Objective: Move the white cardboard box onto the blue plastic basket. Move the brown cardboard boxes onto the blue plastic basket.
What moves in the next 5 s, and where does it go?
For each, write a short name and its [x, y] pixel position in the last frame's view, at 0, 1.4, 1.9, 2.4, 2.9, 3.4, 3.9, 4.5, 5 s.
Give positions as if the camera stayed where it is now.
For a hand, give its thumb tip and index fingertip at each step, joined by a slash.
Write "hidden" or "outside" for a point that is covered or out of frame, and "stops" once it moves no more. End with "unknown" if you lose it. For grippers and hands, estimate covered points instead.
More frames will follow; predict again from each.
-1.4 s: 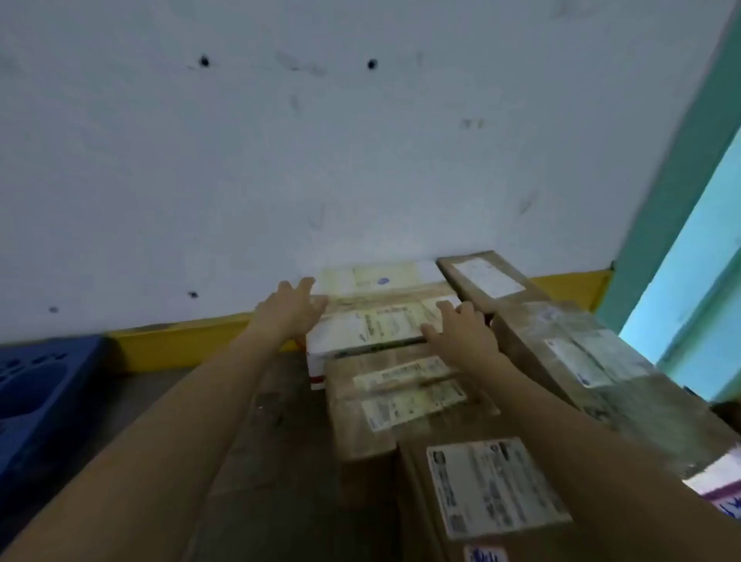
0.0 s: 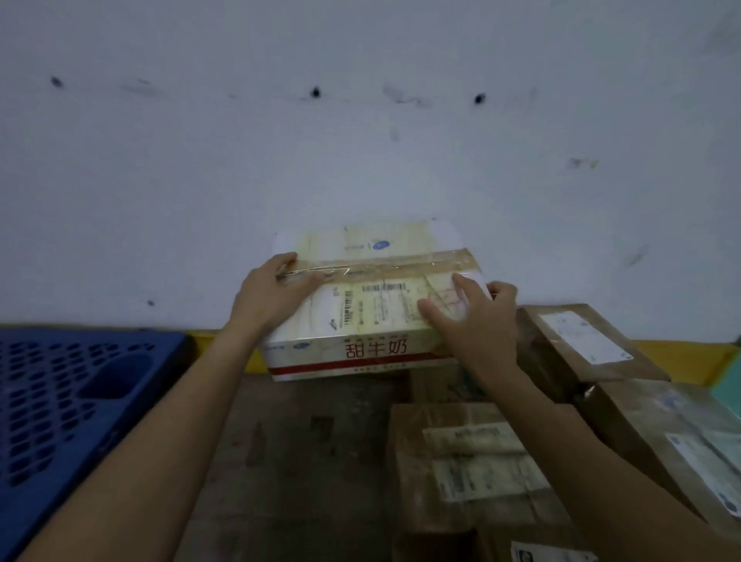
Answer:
white milk carton box with red stripe: [373, 299] [49, 354] [93, 348] [95, 346] [76, 339] [65, 317] stops
left hand: [324, 267]/[295, 248] outside outside outside outside outside [75, 363]/[106, 327] [398, 399]/[391, 365] [439, 431]/[414, 399]
right hand: [423, 296]/[459, 271] outside outside/[47, 318] outside/[52, 316] outside/[9, 308] outside [56, 534]/[132, 427] [518, 488]/[560, 442] [543, 465]/[587, 433]

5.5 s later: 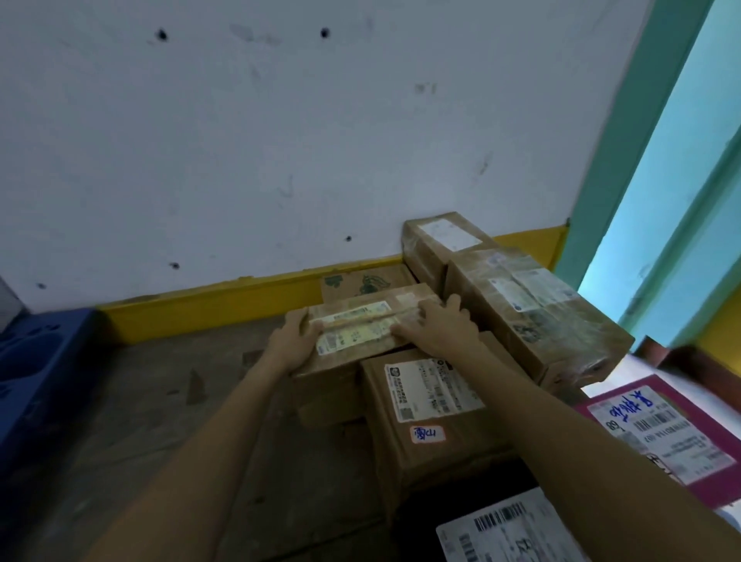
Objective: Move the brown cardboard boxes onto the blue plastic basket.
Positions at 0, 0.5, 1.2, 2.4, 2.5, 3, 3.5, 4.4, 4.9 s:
brown box with yellowish labels: [357, 342] [308, 315] outside outside outside outside outside outside outside
left hand: [319, 318]/[305, 307] [252, 279]/[238, 267] outside outside outside outside outside outside outside
right hand: [390, 324]/[421, 308] [340, 290]/[369, 260] outside outside outside outside outside outside outside/[58, 479]

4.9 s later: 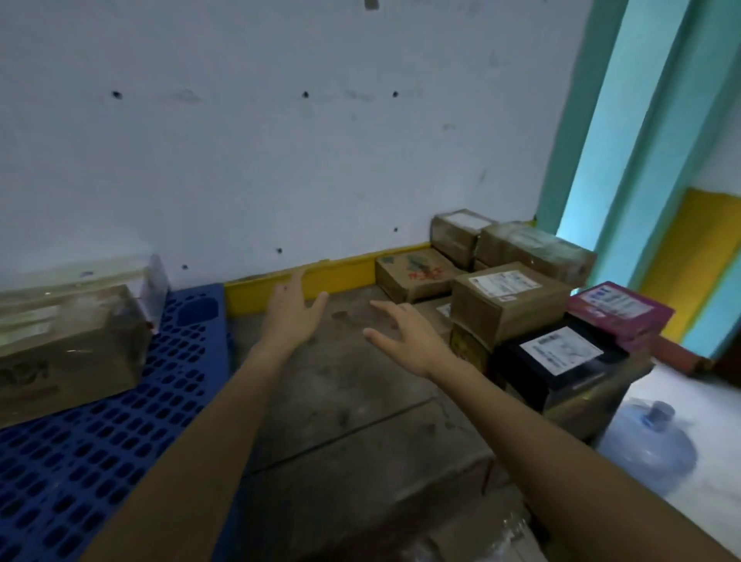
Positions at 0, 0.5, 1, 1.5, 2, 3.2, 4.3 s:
brown box with white label and small sticker: [507, 301] [507, 301] [504, 297] [488, 285] [377, 305] [29, 444] [39, 424]
left hand: [325, 289]/[301, 267] [445, 263]/[423, 245] [479, 282]/[451, 271] [457, 266]/[430, 249] [339, 283]/[296, 262] outside outside
right hand: [362, 327]/[368, 298] [483, 279]/[487, 263] [534, 282]/[541, 276] [514, 275]/[520, 266] [403, 288]/[406, 260] [19, 423]/[82, 387] [11, 411]/[83, 370]

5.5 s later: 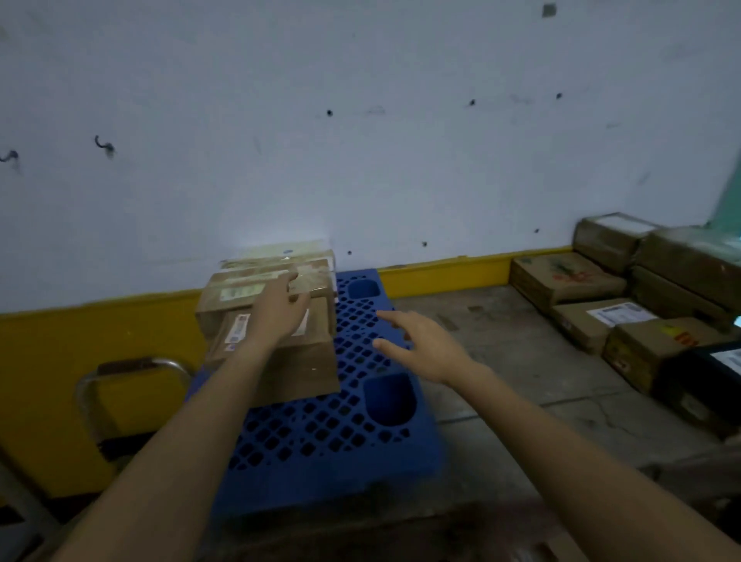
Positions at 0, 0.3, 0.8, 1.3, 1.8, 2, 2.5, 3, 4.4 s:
black box with white label: [712, 377] [712, 377] [712, 377] [740, 381] [719, 382] [693, 368] [593, 365] [413, 440] [262, 422]
left hand: [306, 289]/[297, 270] [456, 312]/[436, 290] [662, 331]/[633, 312] [717, 359]/[671, 338] [693, 360]/[650, 340] [665, 350]/[623, 332] [566, 350]/[523, 330] [377, 436]/[329, 408] [236, 404]/[224, 386]
right hand: [372, 336]/[373, 306] [546, 367]/[532, 330] outside outside outside outside [662, 363]/[652, 334] [469, 447]/[474, 381] [281, 420]/[317, 379]

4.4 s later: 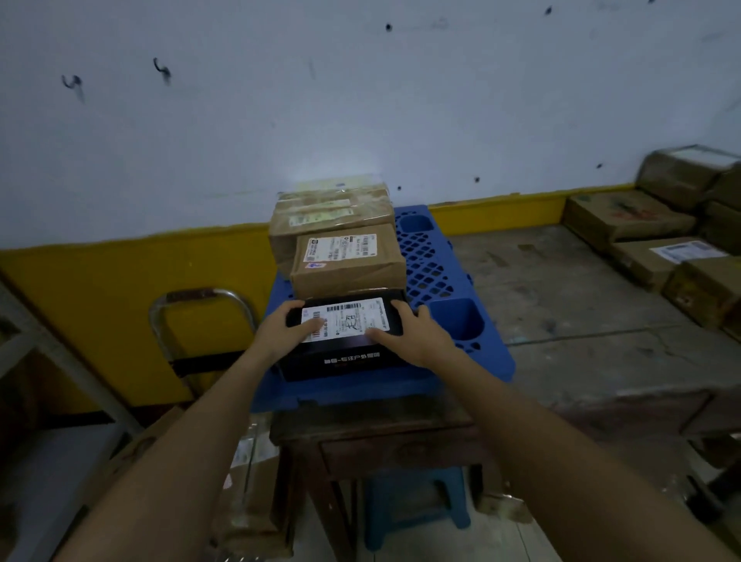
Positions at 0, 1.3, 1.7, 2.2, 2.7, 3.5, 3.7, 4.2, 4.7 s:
black box with white label: [345, 331] [365, 325] stops
small narrow brown box with white label: [685, 174] [685, 174] [685, 174] [685, 174] [688, 168] [680, 116] [674, 101] [562, 142] [455, 195]
left hand: [321, 315]/[305, 302] [588, 217]/[561, 208] [655, 180]/[631, 175] [693, 144]/[672, 138] [678, 152]/[660, 149] [680, 101]/[658, 91] [671, 84]/[650, 73] [569, 122]/[543, 108] [459, 173]/[440, 164]
right hand: [367, 328]/[392, 297] [661, 266]/[648, 237] outside/[740, 182] outside [721, 158]/[718, 151] [714, 116]/[716, 96] [706, 104]/[714, 77] [593, 146]/[606, 116] [481, 187]/[486, 170]

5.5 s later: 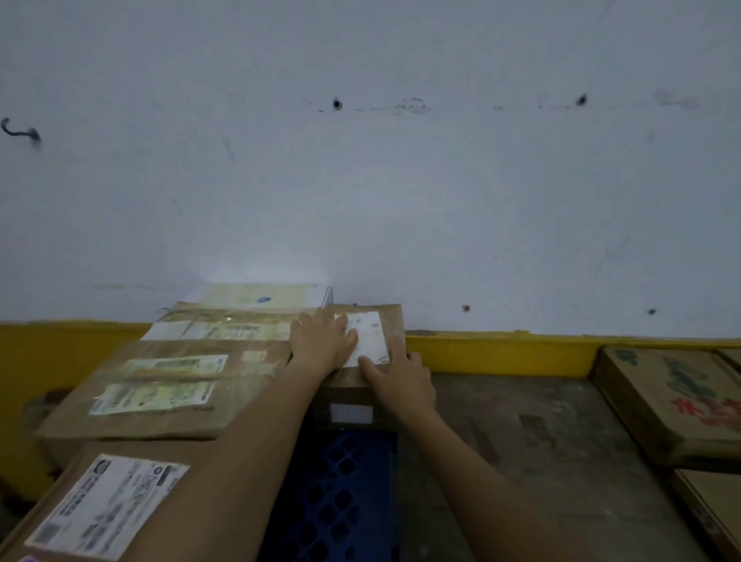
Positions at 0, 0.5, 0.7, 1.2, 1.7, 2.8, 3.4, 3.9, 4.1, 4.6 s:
small narrow brown box with white label: [361, 353] [361, 334] [361, 328] [362, 325] [370, 332] stops
left hand: [351, 328]/[341, 314] [350, 310]/[341, 300] [351, 304]/[342, 295] [353, 302]/[342, 291] [375, 287]/[368, 270] outside outside outside outside outside/[567, 526]
right hand: [361, 353]/[393, 329] [361, 331]/[390, 311] [362, 323]/[391, 306] [359, 320]/[389, 303] [409, 334]/[421, 303] outside outside outside outside outside

